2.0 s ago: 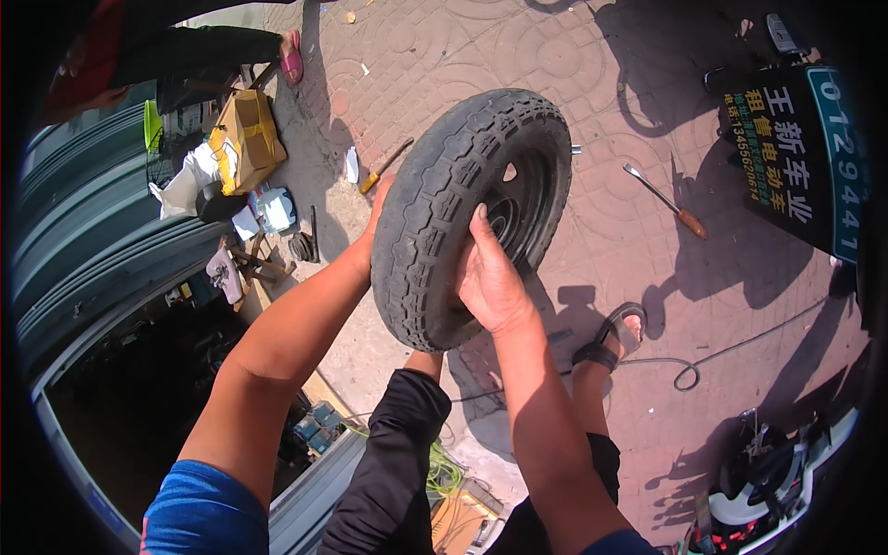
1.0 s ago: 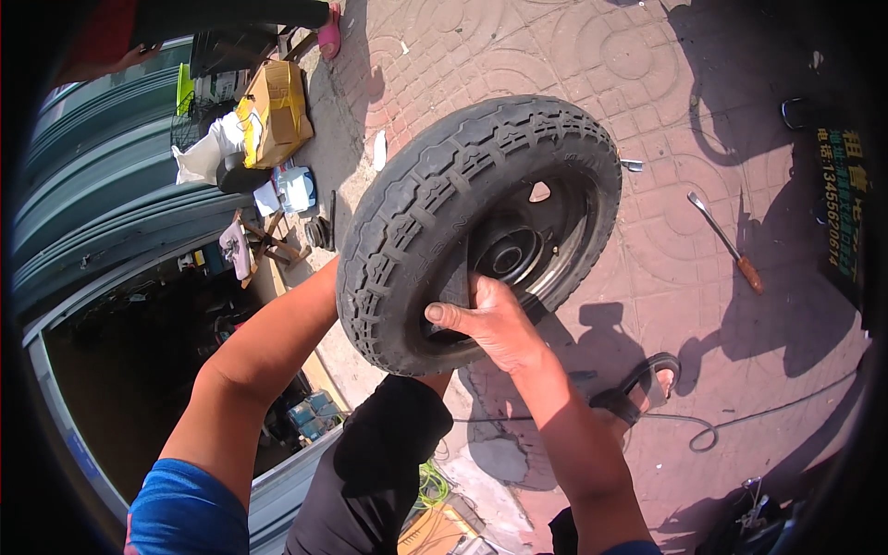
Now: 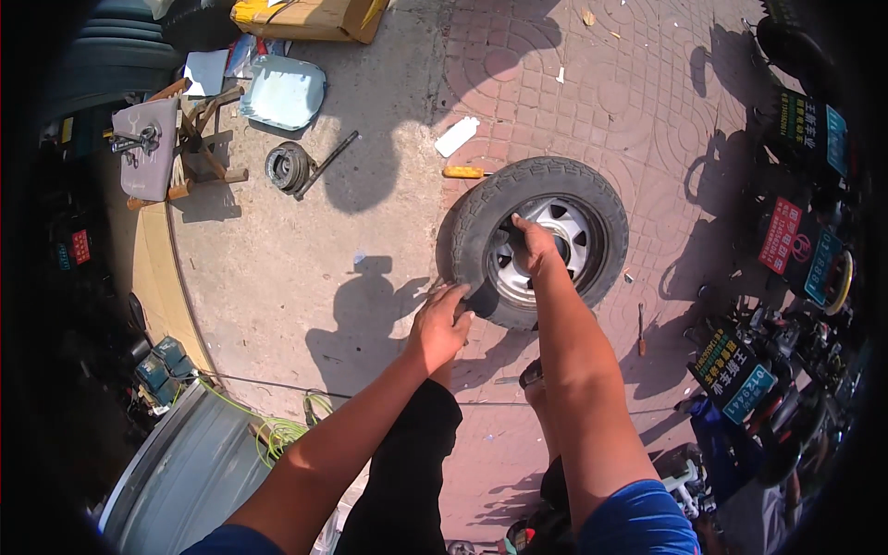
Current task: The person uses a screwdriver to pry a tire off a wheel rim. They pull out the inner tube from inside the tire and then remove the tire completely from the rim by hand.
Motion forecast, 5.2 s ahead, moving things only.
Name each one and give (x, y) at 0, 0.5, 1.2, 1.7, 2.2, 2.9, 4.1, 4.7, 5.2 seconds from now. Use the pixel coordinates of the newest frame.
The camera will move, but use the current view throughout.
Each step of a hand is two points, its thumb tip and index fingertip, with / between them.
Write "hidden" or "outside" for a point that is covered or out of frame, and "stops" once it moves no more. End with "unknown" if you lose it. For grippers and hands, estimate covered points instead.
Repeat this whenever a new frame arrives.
black rubber tire: (538, 243) (529, 228) (540, 241) (540, 241) (553, 246) (565, 303) (577, 316) (639, 333) (649, 358)
silver metal wheel rim: (549, 251) (553, 225) (542, 245) (542, 245) (564, 256) (578, 342) (618, 342) (687, 352) (693, 382)
black inner tube: (515, 247) (525, 234) (570, 329) (538, 299) (601, 326) (591, 372) (578, 350) (631, 345) (644, 400)
left hand: (472, 313)/(468, 286) (518, 234)/(516, 238) (554, 346)/(562, 346) (537, 336)/(540, 332) (512, 240)/(475, 199) (498, 351)/(477, 305) (602, 368)/(585, 329) (632, 342)/(633, 297) (647, 369)/(649, 322)
right hand: (513, 216)/(514, 215) (547, 193)/(527, 197) (583, 338)/(574, 338) (554, 290)/(541, 297) (623, 351)/(618, 341) (616, 339)/(613, 339) (606, 324)/(617, 321) (621, 351)/(616, 353) (653, 432)/(660, 423)

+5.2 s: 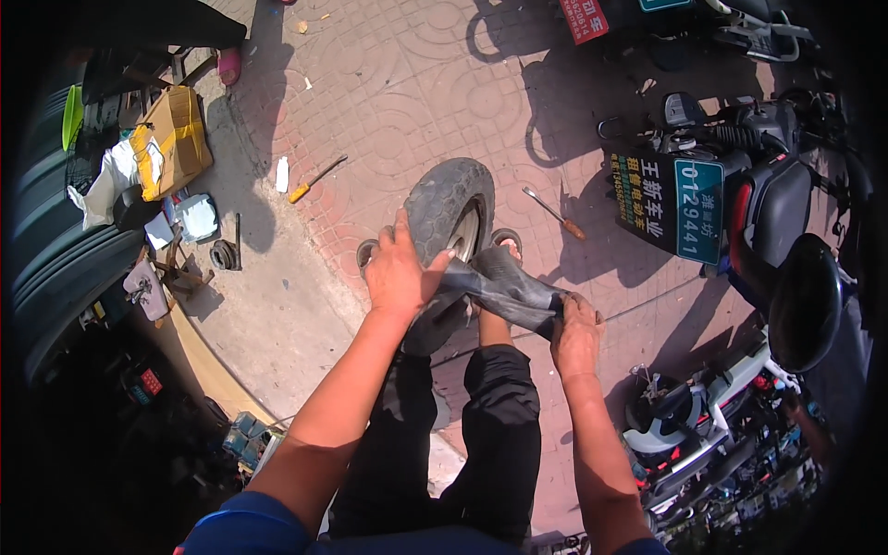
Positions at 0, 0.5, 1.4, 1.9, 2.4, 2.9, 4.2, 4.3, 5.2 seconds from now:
black rubber tire: (444, 243) (463, 286) (416, 216) (367, 229) (384, 221) (372, 241) (379, 261) (374, 260) (381, 220)
silver metal wheel rim: (465, 243) (421, 285) (369, 195) (389, 220) (410, 196) (398, 229) (398, 244) (391, 242) (378, 210)
black inner tube: (506, 289) (485, 254) (442, 185) (455, 208) (488, 261) (471, 218) (483, 229) (476, 221) (475, 160)
left hand: (440, 256)/(389, 214) (462, 362)/(423, 320) (381, 220)/(383, 208) (334, 231)/(349, 223) (358, 224)/(364, 214) (346, 245)/(358, 237) (347, 296)/(358, 283) (345, 297)/(355, 281) (318, 258)/(337, 244)
right hand: (554, 322)/(559, 306) (494, 247)/(479, 254) (402, 232)/(434, 200) (441, 222)/(459, 237) (482, 293)/(482, 282) (469, 251)/(479, 235) (431, 280)/(444, 269) (446, 265)/(471, 251) (446, 245)/(455, 237)

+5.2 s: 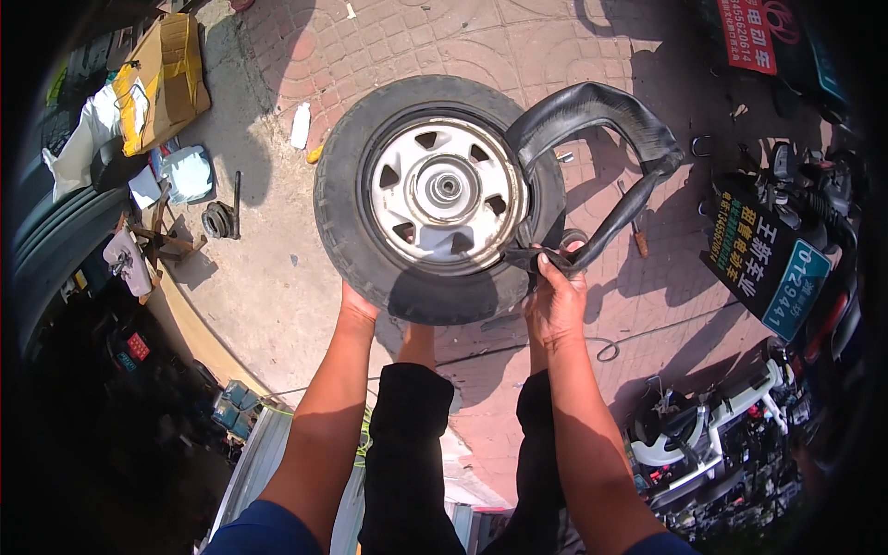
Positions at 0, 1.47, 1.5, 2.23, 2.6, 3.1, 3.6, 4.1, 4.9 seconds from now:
black rubber tire: (438, 198) (458, 196) (458, 196) (458, 196) (460, 191) (454, 186) (448, 177) (461, 174) (446, 192)
black inner tube: (597, 160) (465, 190) (465, 197) (469, 205) (468, 185) (451, 196) (454, 205) (468, 200) (127, 294)
left hand: (352, 242)/(379, 225) (523, 281)/(526, 274) (512, 285)/(516, 278) (456, 285)/(464, 279) (409, 264)/(391, 259) (502, 204)/(511, 208) (522, 192)/(532, 205) (519, 216)/(517, 226) (165, 400)/(139, 390)
right hand: (540, 259)/(552, 250) (528, 273)/(508, 270) (523, 274)/(502, 270) (526, 223)/(521, 203) (523, 216)/(527, 206) (525, 239)/(516, 224) (532, 238)/(527, 223) (538, 239)/(535, 224) (568, 314)/(572, 298)

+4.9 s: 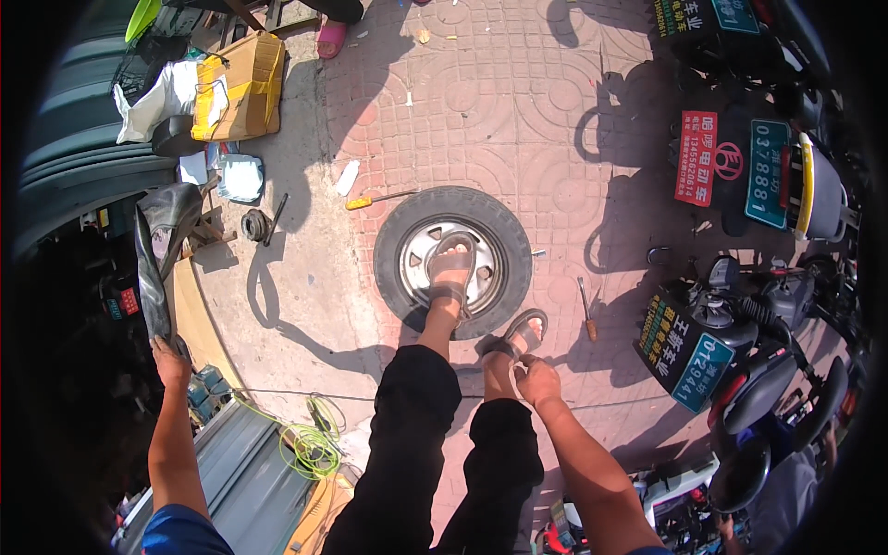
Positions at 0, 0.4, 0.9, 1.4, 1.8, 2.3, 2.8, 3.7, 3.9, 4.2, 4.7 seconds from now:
black rubber tire: (452, 261) (452, 261) (447, 257) (423, 277) (454, 278) (418, 290) (453, 285) (479, 274) (471, 272) (478, 279) (423, 299)
silver metal wheel rim: (451, 264) (451, 264) (462, 266) (410, 283) (436, 276) (426, 291) (433, 313) (449, 272) (440, 274) (457, 289) (416, 291)
black inner tube: (164, 250) (185, 261) (212, 275) stops
screwdriver with orange-brown handle: (587, 309) (587, 309) (587, 309) (587, 309) (587, 309) (609, 308) (573, 363) (469, 349) (476, 359) (503, 355) (402, 352)
left hand: (187, 346)/(165, 330) (349, 306)/(344, 300) (386, 245)/(404, 261) (423, 340)/(417, 301) (454, 313)/(451, 274) (388, 298)/(387, 270) (433, 282)/(433, 249) (481, 287)/(478, 256) (483, 294)/(464, 248) (491, 308)/(471, 293) (417, 302)/(413, 300)
right hand: (520, 369)/(527, 360) (514, 370)/(520, 361) (407, 291)/(427, 272) (435, 339)/(485, 308) (455, 338)/(507, 296) (608, 334)/(610, 331) (525, 394)/(537, 385) (433, 364)/(448, 364) (457, 380)/(461, 377) (487, 391)/(505, 371) (395, 379)/(409, 373)

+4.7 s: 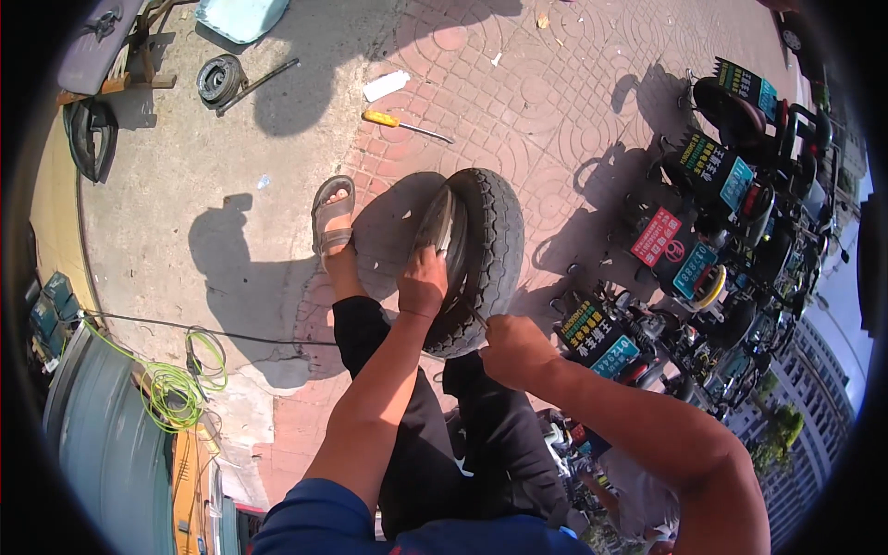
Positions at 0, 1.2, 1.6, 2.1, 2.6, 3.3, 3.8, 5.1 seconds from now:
black rubber tire: (475, 261) (475, 264) (466, 241) (475, 251) (486, 268) (494, 269) (491, 254) (510, 286)
silver metal wheel rim: (438, 243) (435, 247) (429, 223) (437, 230) (450, 250) (456, 249) (449, 236) (475, 256)
screwdriver with orange-brown handle: (480, 319) (451, 319) (443, 280) (452, 289) (462, 327) (476, 325) (460, 305) (482, 325)
left hand: (444, 257)/(434, 252) (424, 243)/(413, 239) (418, 211)/(407, 211) (429, 218)/(418, 218) (442, 258)/(430, 255) (454, 251)/(443, 247) (440, 233)/(428, 231) (494, 307)/(481, 290)
right hand: (489, 349)/(496, 342) (474, 334)/(485, 336) (470, 284)/(476, 284) (477, 297)/(483, 293) (487, 344)/(493, 344) (480, 338)/(483, 351) (473, 322)/(489, 321) (490, 340)/(502, 341)

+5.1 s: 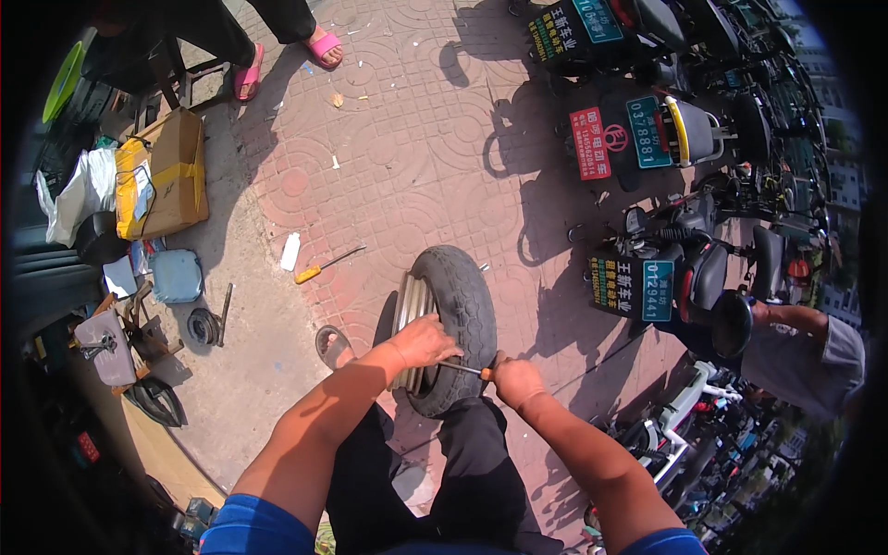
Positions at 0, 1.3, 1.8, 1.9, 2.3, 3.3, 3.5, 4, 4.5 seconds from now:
black rubber tire: (454, 329) (474, 318) (475, 324) (492, 333) (489, 342) (443, 340) (462, 336) stops
silver metal wheel rim: (413, 326) (439, 318) (402, 332) (408, 338) (269, 343) (178, 316) (199, 299) stops
screwdriver with orange-brown handle: (472, 370) (554, 272) (554, 292) (541, 301) (506, 323) (417, 374) (428, 408) (474, 461) (524, 511)
left hand: (459, 353)/(441, 347) (481, 366)/(475, 365) (421, 343)/(393, 308) (405, 354)/(359, 320) (253, 367)/(238, 363) (144, 298)/(146, 313) (202, 361)/(180, 351) unknown
right hand: (491, 376)/(506, 369) (542, 294)/(544, 292) (550, 306)/(552, 308) (563, 322)/(565, 326) (561, 354)/(550, 353) (423, 391)/(423, 379) (437, 422)/(436, 409) (437, 477)/(434, 465) (518, 522)/(517, 518)

